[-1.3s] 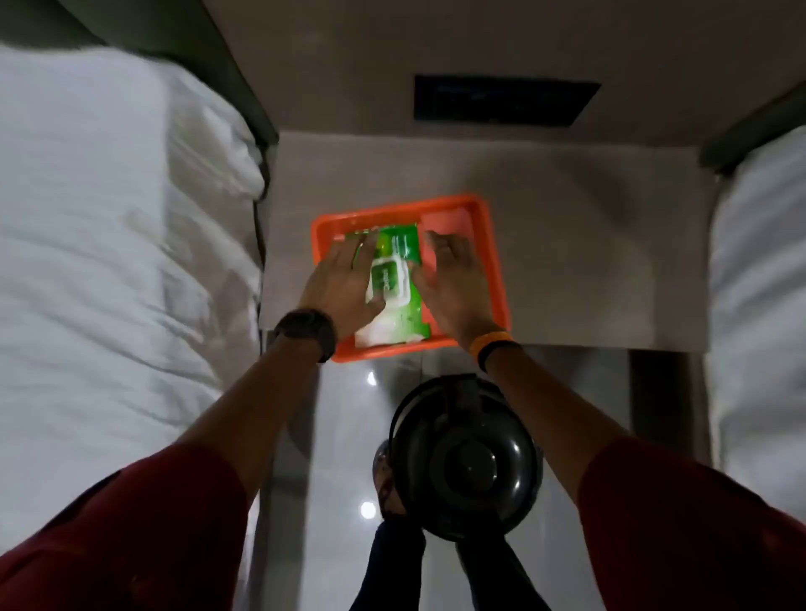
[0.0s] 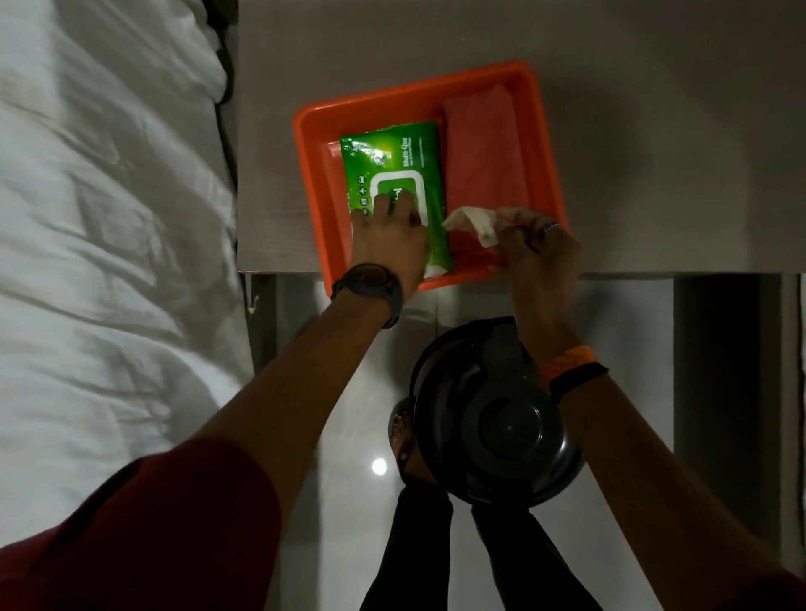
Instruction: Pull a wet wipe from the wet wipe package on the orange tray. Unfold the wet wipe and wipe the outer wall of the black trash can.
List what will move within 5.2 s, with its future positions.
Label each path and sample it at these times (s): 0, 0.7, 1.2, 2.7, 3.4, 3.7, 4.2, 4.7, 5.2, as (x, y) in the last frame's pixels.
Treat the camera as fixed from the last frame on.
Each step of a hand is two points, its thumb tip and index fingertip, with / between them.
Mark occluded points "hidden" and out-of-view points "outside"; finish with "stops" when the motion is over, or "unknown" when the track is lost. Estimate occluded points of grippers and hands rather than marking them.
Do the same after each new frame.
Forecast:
white wet wipe: (474, 223) (601, 340) (639, 405) (616, 406) (582, 365) (537, 378) (532, 407) (553, 379) (562, 388)
black pedal trash can: (497, 413) (497, 413) (497, 413) (484, 421) (505, 409) (507, 406) (507, 432) (500, 421) (507, 405)
left hand: (406, 249)/(404, 234) (578, 338)/(584, 332) (645, 391)/(652, 367) (569, 464)/(565, 438) (497, 455)/(504, 438) (506, 450)/(510, 433) (517, 445)/(517, 428) (509, 393)/(508, 385) (568, 413)/(541, 423)
right hand: (502, 226)/(500, 219) (607, 356)/(601, 354) (665, 401)/(667, 394) (620, 434)/(611, 422) (554, 375)/(557, 353) (535, 396)/(528, 367) (545, 424)/(537, 391) (568, 395)/(552, 371) (560, 428)/(539, 403)

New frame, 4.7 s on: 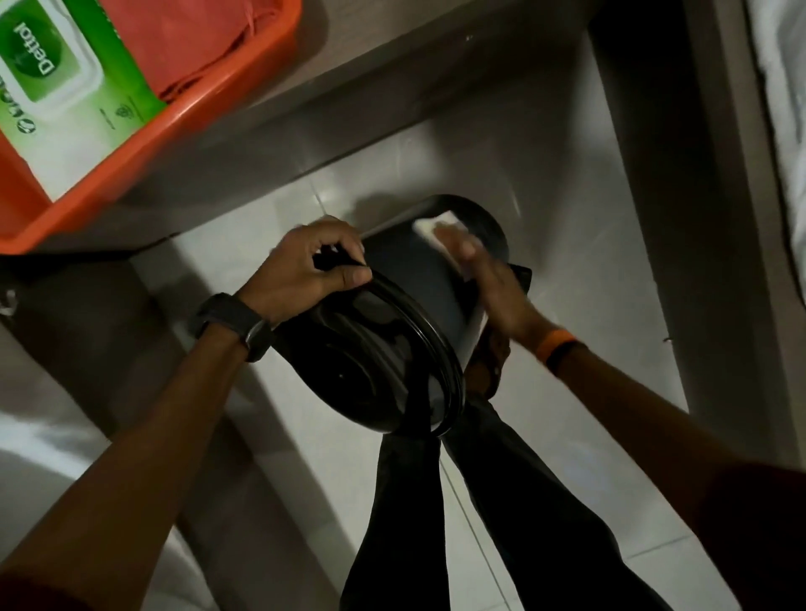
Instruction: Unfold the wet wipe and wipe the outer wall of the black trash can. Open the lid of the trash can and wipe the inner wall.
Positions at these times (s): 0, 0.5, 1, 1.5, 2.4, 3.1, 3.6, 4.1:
white wet wipe: (440, 232) (433, 237) (444, 294) (461, 282) (492, 255) (528, 260) (562, 265) (538, 352)
black pedal trash can: (390, 312) (381, 290) (400, 329) (400, 324) (407, 343) (382, 261) (434, 280) (390, 281)
left hand: (368, 273)/(363, 264) (444, 266)/(420, 293) (358, 213)/(347, 257) (442, 282)/(412, 305) (394, 252)/(368, 280) (485, 319)/(468, 312) (449, 399)/(499, 326) (436, 410)/(452, 333)
right hand: (460, 244)/(439, 224) (445, 290)/(416, 270) (459, 353)/(441, 306) (470, 326)/(455, 287) (504, 255)/(495, 253) (484, 301)/(485, 291) (553, 290)/(540, 280) (551, 349)/(536, 342)

